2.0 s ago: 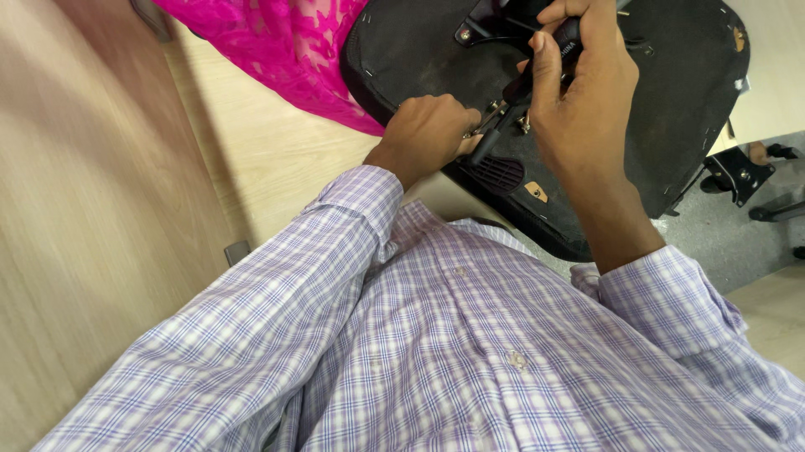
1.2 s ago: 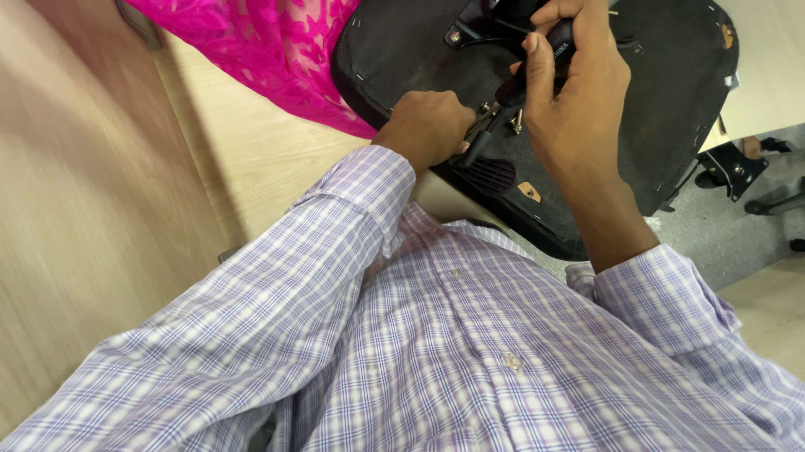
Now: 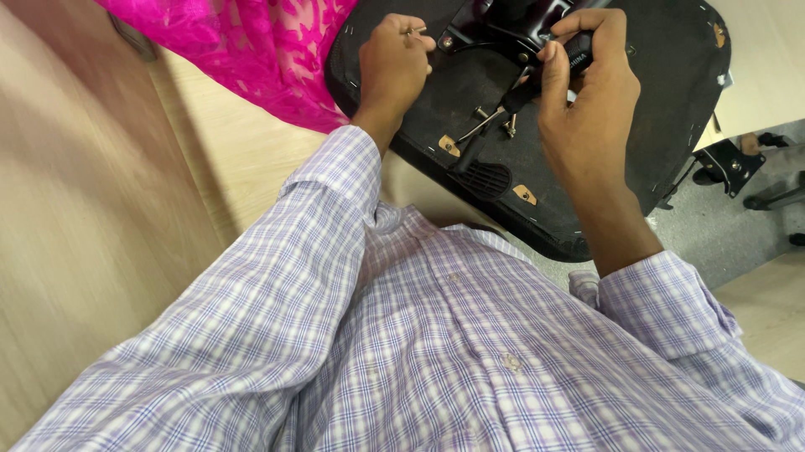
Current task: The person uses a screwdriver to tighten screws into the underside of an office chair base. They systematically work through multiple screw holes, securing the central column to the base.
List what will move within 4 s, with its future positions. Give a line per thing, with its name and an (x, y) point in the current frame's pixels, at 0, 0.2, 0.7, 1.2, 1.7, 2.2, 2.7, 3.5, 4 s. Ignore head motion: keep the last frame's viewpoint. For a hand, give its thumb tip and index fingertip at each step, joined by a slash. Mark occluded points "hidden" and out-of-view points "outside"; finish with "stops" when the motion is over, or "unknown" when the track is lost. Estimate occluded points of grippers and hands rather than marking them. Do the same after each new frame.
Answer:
black-handled screwdriver: (535, 84) (532, 85) (525, 88) (525, 90) (596, 75) (526, 96) (531, 107) (513, 113) (506, 106)
metal screw: (414, 31) hidden hidden hidden hidden outside outside outside hidden
left hand: (411, 35)/(418, 24) (420, 44)/(424, 36) (473, 62)/(470, 76) (419, 29)/outside (388, 55)/(348, 10) (384, 61)/(344, 17) (381, 65)/(349, 27) (436, 106)/(429, 70) (392, 98)/(313, 69)
right hand: (556, 47)/(562, 41) (551, 47)/(559, 40) (534, 58)/(549, 54) (536, 61)/(550, 56) (622, 36)/(687, 13) (496, 75)/(536, 71) (501, 86)/(514, 79) (495, 101)/(557, 62) (488, 101)/(503, 87)

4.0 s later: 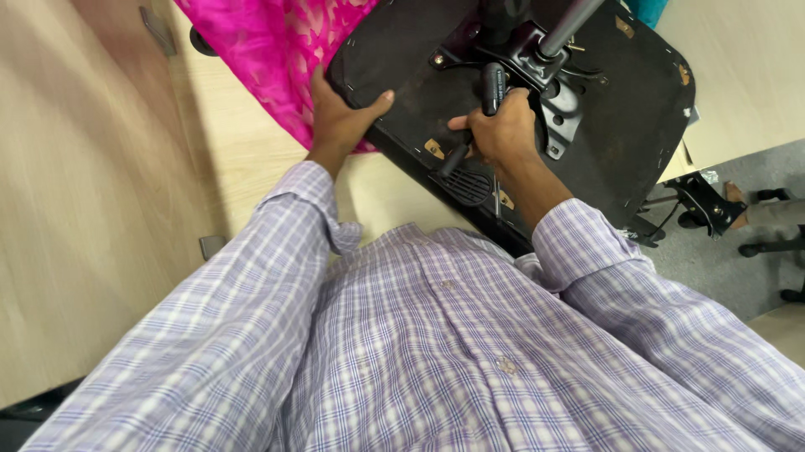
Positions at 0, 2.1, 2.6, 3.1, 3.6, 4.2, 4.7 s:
black-handled screwdriver: (494, 119) (556, 209) (572, 240) (591, 198) (590, 187) (508, 197) (482, 184)
black office chair seat with column: (516, 83) (470, 110) (479, 97) (470, 73) (461, 64) (457, 52) (461, 51)
left hand: (390, 97)/(320, 59) (354, 95)/(321, 80) (358, 100)/(319, 78) (362, 116)/(307, 104) (375, 118)/(315, 113) (345, 80)/(313, 66) (360, 96)/(322, 109)
right hand: (478, 113)/(494, 102) (536, 205)/(561, 210) (549, 209)/(559, 235) (561, 174)/(575, 194) (581, 141)/(579, 166) (532, 151)/(501, 169) (506, 153)/(476, 163)

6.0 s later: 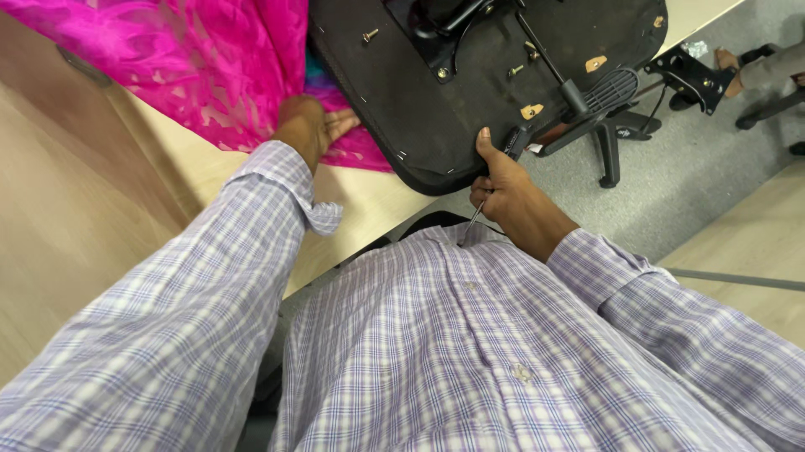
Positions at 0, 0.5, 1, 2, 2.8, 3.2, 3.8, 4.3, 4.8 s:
black-handled screwdriver: (501, 169) (495, 177) (482, 168) (541, 168) (563, 133) (551, 30) (525, 29) (487, 33) (479, 23)
black office chair seat with column: (484, 19) (450, 50) (457, 31) (436, 36) (418, 26) (397, 23) stops
left hand: (299, 99)/(315, 107) (233, 53)/(238, 65) (363, 27)/(322, 4) (337, 80)/(264, 77) (336, 93)/(281, 58) (389, 100)/(382, 74) (439, 92)/(439, 64) (443, 92)/(441, 75) (445, 91)/(442, 74)
right hand: (481, 128)/(487, 158) (474, 140)/(484, 165) (451, 153)/(467, 172) (500, 150)/(517, 172) (544, 104)/(552, 133) outside/(550, 7) (513, 17)/(538, 6) (479, 20)/(490, 1) (469, 20)/outside

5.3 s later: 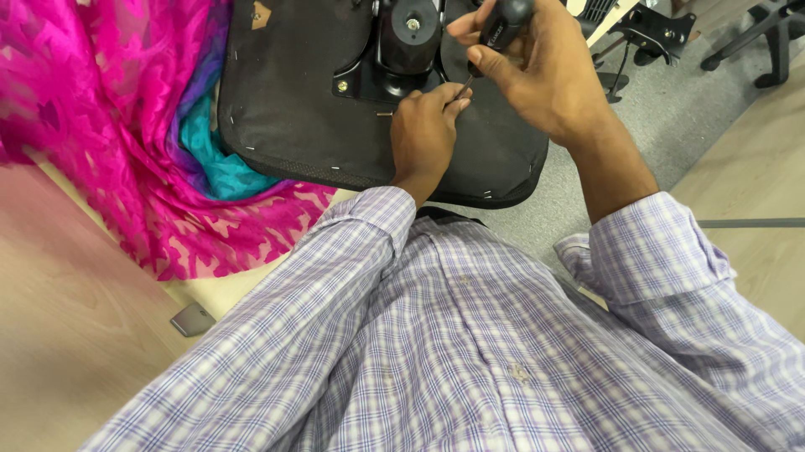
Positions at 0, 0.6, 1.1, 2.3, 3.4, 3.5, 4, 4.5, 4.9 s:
black-handled screwdriver: (494, 38) (513, 38) (511, 44) (507, 65) (512, 74) (509, 72) (512, 74) (508, 54) (504, 52)
metal screw: (458, 99) (473, 103) (478, 99) (460, 108) (464, 113) (459, 116) (458, 120) (455, 110) (456, 111)
left hand: (467, 101)/(463, 93) (469, 112)/(458, 101) (474, 110)/(461, 97) (466, 114)/(465, 104) (462, 119)/(457, 108) (457, 120)/(454, 106) (462, 124)/(455, 102) (459, 113)/(454, 102) (466, 117)/(457, 100)
right hand: (471, 48)/(482, 19) (486, 26)/(498, 20) (483, 44)/(501, 25) outside/(538, 55) outside/(553, 47) outside/(561, 49) outside/(556, 16) (510, 21)/(512, 5) (484, 38)/(506, 7)

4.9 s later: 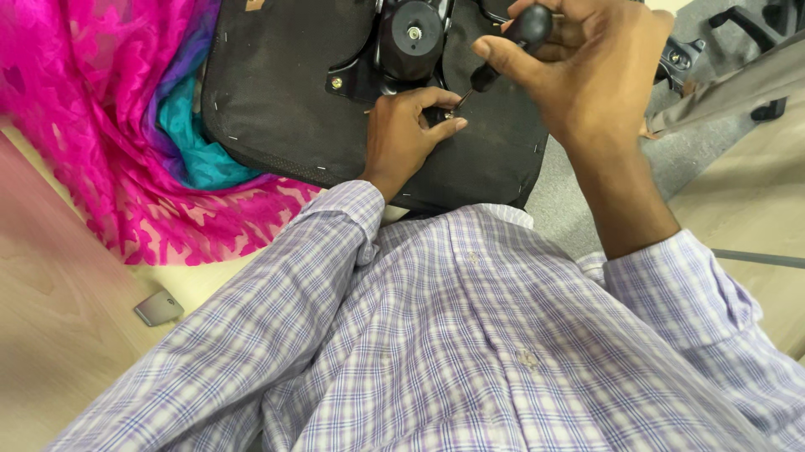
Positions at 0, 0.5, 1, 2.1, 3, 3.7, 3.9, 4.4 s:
black-handled screwdriver: (503, 58) (501, 61) (488, 56) (529, 52) (546, 52) (530, 63) (530, 62) (523, 55)
right hand: (484, 42)/(508, 11) (502, 48)/(493, 20) (460, 48)/(483, 15) (513, 28)/(551, 33) (534, 48)/(573, 13) (524, 53)/(558, 24) (520, 54)/(555, 24) (517, 47)/(549, 12)

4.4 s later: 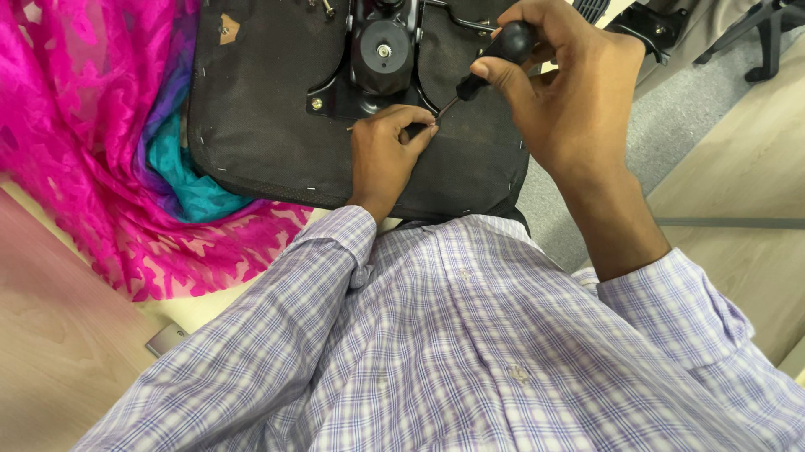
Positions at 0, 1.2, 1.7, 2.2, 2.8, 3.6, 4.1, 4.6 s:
black-handled screwdriver: (487, 69) (471, 69) (462, 76) (462, 77) (461, 74) (469, 74) (460, 66) (473, 67)
right hand: (481, 61)/(507, 25) (456, 60)/(467, 30) (444, 68)/(469, 31) (447, 71)/(464, 45) (446, 68)/(467, 35) (450, 71)/(474, 40) (444, 59)/(464, 26) (465, 60)/(482, 25)

